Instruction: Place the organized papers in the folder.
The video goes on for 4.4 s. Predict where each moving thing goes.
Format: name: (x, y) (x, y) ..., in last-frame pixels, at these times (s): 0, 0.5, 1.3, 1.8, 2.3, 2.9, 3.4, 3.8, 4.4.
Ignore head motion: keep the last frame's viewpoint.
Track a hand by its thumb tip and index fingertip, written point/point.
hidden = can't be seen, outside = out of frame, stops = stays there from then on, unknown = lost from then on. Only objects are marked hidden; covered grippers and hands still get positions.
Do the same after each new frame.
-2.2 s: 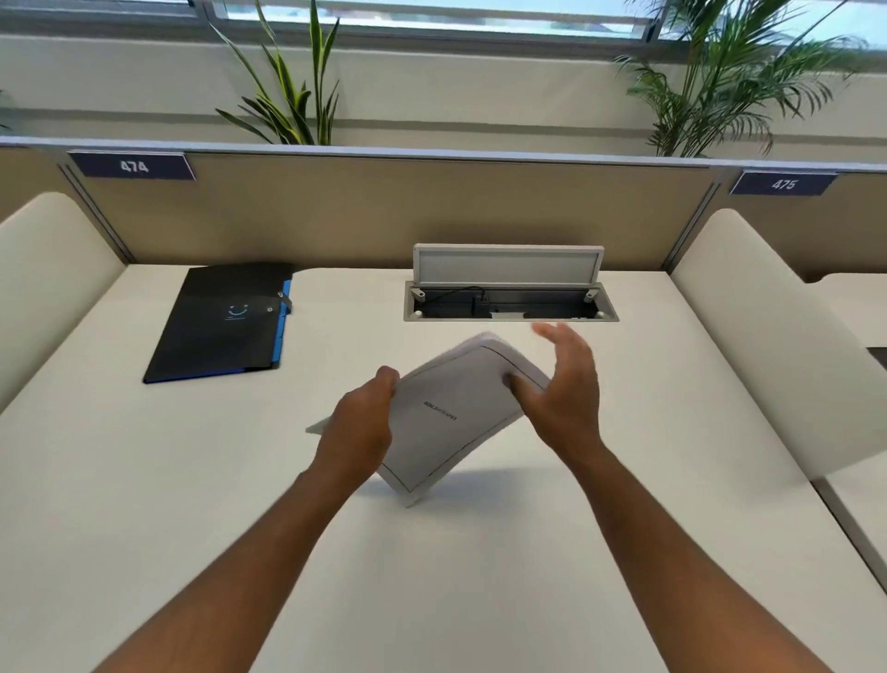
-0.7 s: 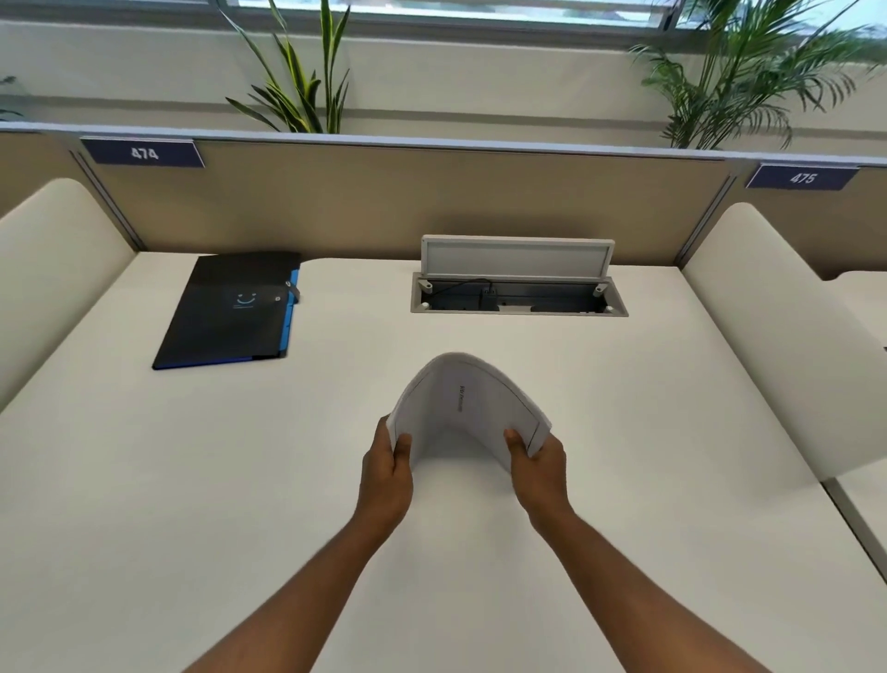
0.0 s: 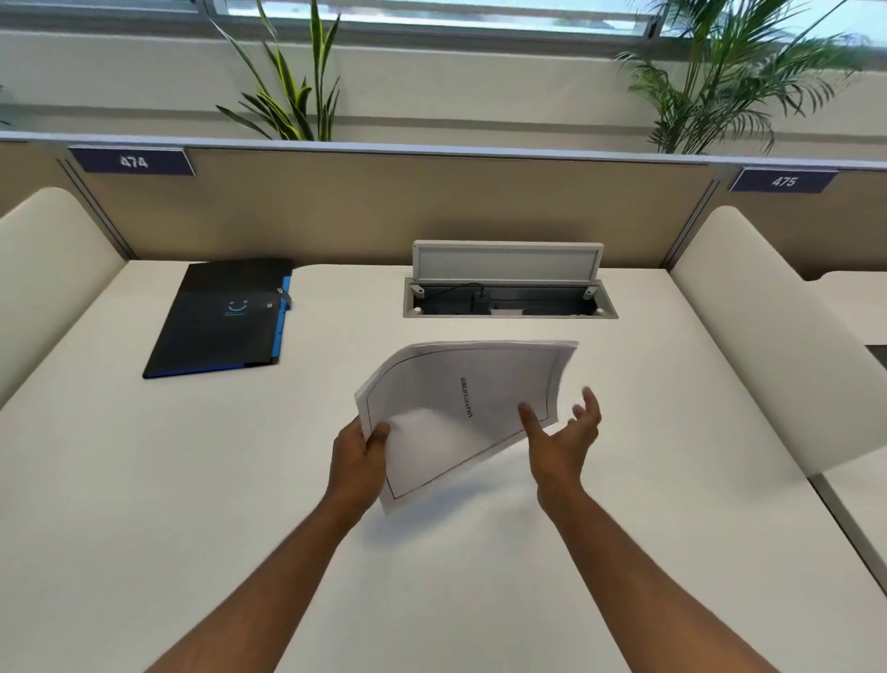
stack of white printed papers: (466, 400) (471, 390) (465, 413) (483, 388) (523, 396) (541, 390) stops
left hand: (381, 421)/(389, 416) (388, 438)/(362, 416) (398, 436)/(411, 427) (421, 414)/(433, 416) (467, 412)/(482, 419) (497, 401)/(498, 403) (490, 384)/(493, 388) (490, 386)/(495, 392) (502, 388)/(505, 395)
right hand: (521, 408)/(577, 391) (516, 385)/(526, 376) (487, 439)/(495, 430) (520, 424)/(526, 411) (583, 417)/(588, 430) (594, 405)/(608, 411) (613, 393)/(620, 391) (613, 396)/(627, 386) (602, 392)/(610, 397)

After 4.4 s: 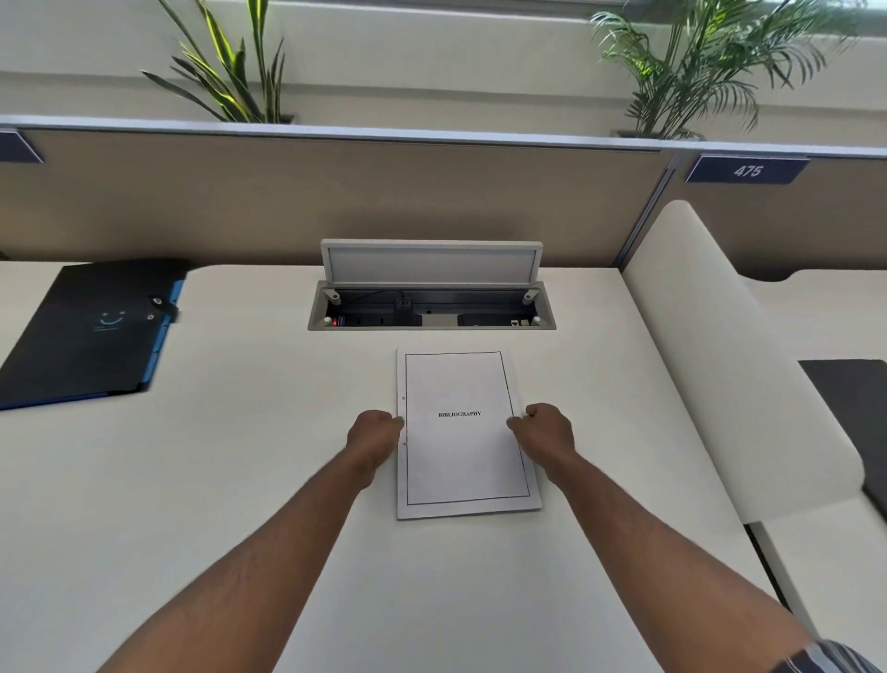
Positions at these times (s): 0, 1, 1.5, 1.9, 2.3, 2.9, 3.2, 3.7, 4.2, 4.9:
black folder with blue smiley: (97, 326) (97, 326) (97, 326) (97, 326) (108, 328) (138, 399) (168, 451) (232, 515) (247, 529) (238, 526)
left hand: (398, 424)/(398, 434) (156, 449)/(161, 444) (27, 403)/(34, 399) (13, 368)/(6, 365) (35, 349)/(29, 360) (76, 398)/(78, 406) (119, 446)/(92, 446) (182, 505)/(142, 498) (196, 530)/(149, 519) (408, 477)/(409, 445)
right hand: (517, 426)/(524, 433) (328, 434)/(343, 422) (174, 401)/(201, 390) (137, 359)/(173, 345) (147, 341)/(170, 341) (174, 429)/(185, 411) (204, 485)/(216, 460) (322, 499)/(316, 500) (331, 499)/(345, 494) (500, 459)/(540, 459)

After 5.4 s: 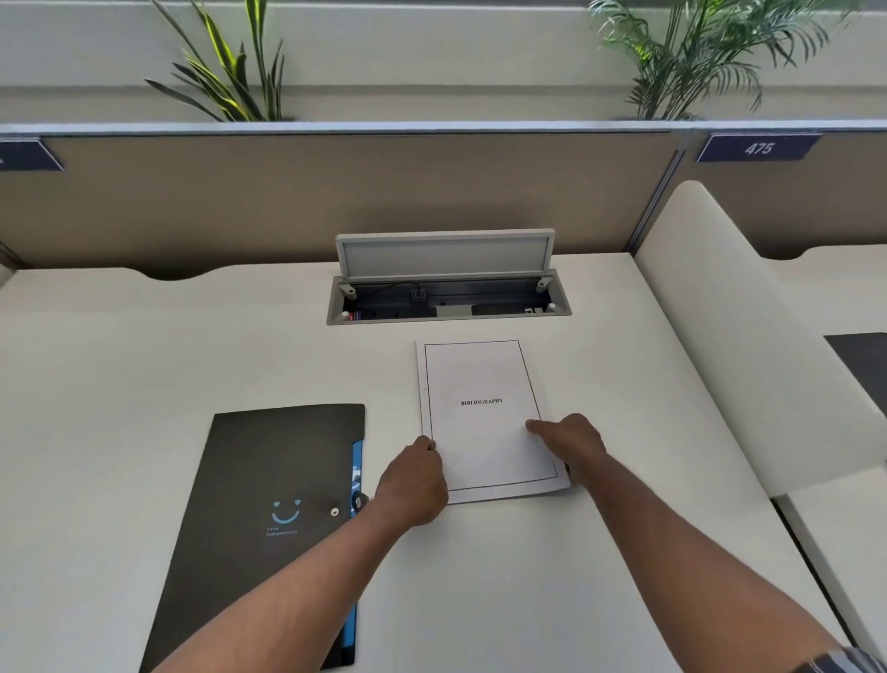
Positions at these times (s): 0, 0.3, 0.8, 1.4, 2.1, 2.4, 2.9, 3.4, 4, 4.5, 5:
stack of white printed papers: (482, 407) (481, 407) (485, 400) (480, 414) (475, 408) (455, 441) (405, 450) (443, 480) (449, 490) stops
left hand: (434, 469)/(433, 462) (428, 469)/(434, 457) (420, 424)/(391, 405) (414, 424)/(417, 419) (395, 430)/(398, 422) (312, 496)/(313, 490) (321, 521)/(319, 511) (366, 530)/(323, 521) (356, 530)/(306, 498) (345, 529)/(330, 476) (345, 536)/(319, 480)
right hand: (529, 421)/(552, 438) (519, 420)/(533, 422) (529, 443)/(528, 421) (513, 427)/(522, 413) (504, 452)/(508, 433) (481, 492)/(482, 467) (437, 497)/(433, 468) (476, 517)/(477, 496) (481, 532)/(481, 510) stops

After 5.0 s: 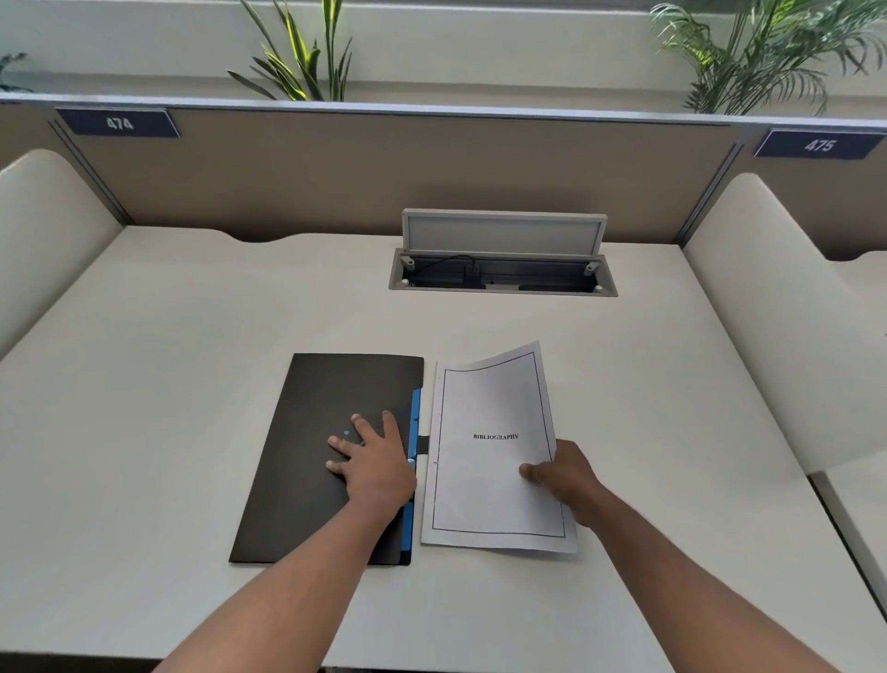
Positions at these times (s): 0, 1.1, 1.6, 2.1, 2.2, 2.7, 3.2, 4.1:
stack of white printed papers: (495, 440) (491, 444) (491, 432) (466, 419) (467, 421) (445, 415) (409, 407) (407, 407)
black folder with blue smiley: (341, 447) (339, 447) (338, 446) (339, 443) (336, 444) (334, 442) (338, 443) (376, 434)
left hand: (403, 464)/(382, 415) (407, 443)/(399, 388) (375, 425)/(374, 419) (362, 415)/(362, 373) (365, 415)/(360, 371) (358, 409)/(355, 367) (354, 401)/(366, 347) (383, 387)/(375, 328)
right hand: (524, 470)/(524, 453) (525, 475)/(518, 455) (516, 473)/(513, 454) (501, 447)/(492, 429) (503, 449)/(494, 431) (478, 445)/(471, 425) (432, 431)/(435, 414) (397, 426)/(422, 403)

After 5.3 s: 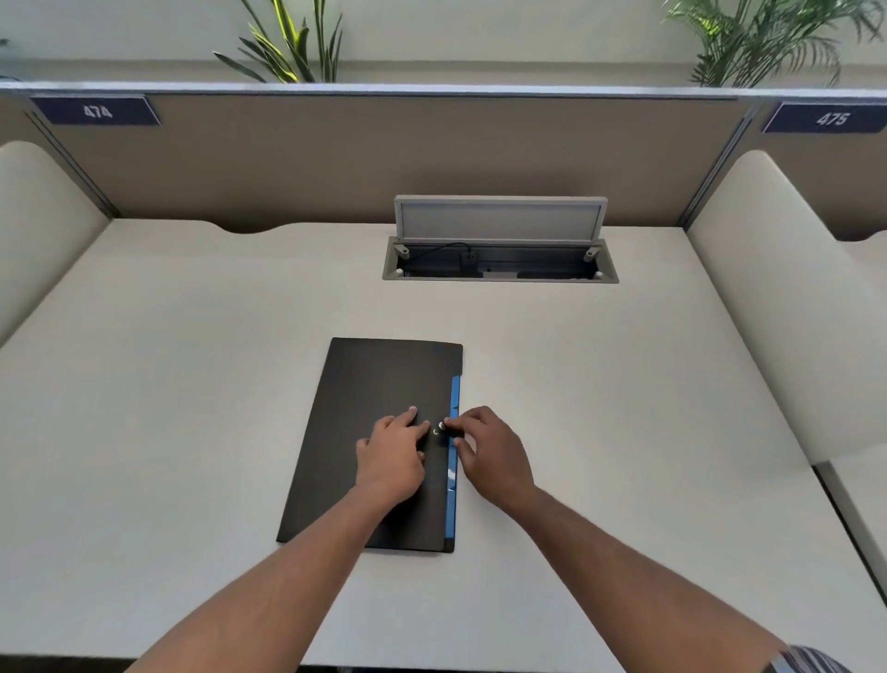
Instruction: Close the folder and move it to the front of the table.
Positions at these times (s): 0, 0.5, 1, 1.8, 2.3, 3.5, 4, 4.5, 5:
black folder with blue smiley: (383, 434) (381, 436) (381, 436) (382, 436) (383, 435) (292, 326) (300, 281) (309, 276) (310, 274)
left hand: (418, 450)/(426, 418) (420, 459)/(414, 415) (421, 458)/(416, 413) (422, 458)/(417, 413) (329, 446)/(312, 419) (227, 318)/(222, 303) (239, 282)/(240, 264) (254, 285)/(261, 275) (266, 287)/(257, 268)
right hand: (460, 439)/(447, 422) (457, 457)/(439, 421) (453, 444)/(438, 414) (435, 441)/(430, 428) (480, 441)/(488, 418) (362, 321)/(359, 327) (360, 274)/(363, 280) (366, 270)/(376, 271) (363, 269)/(378, 271)

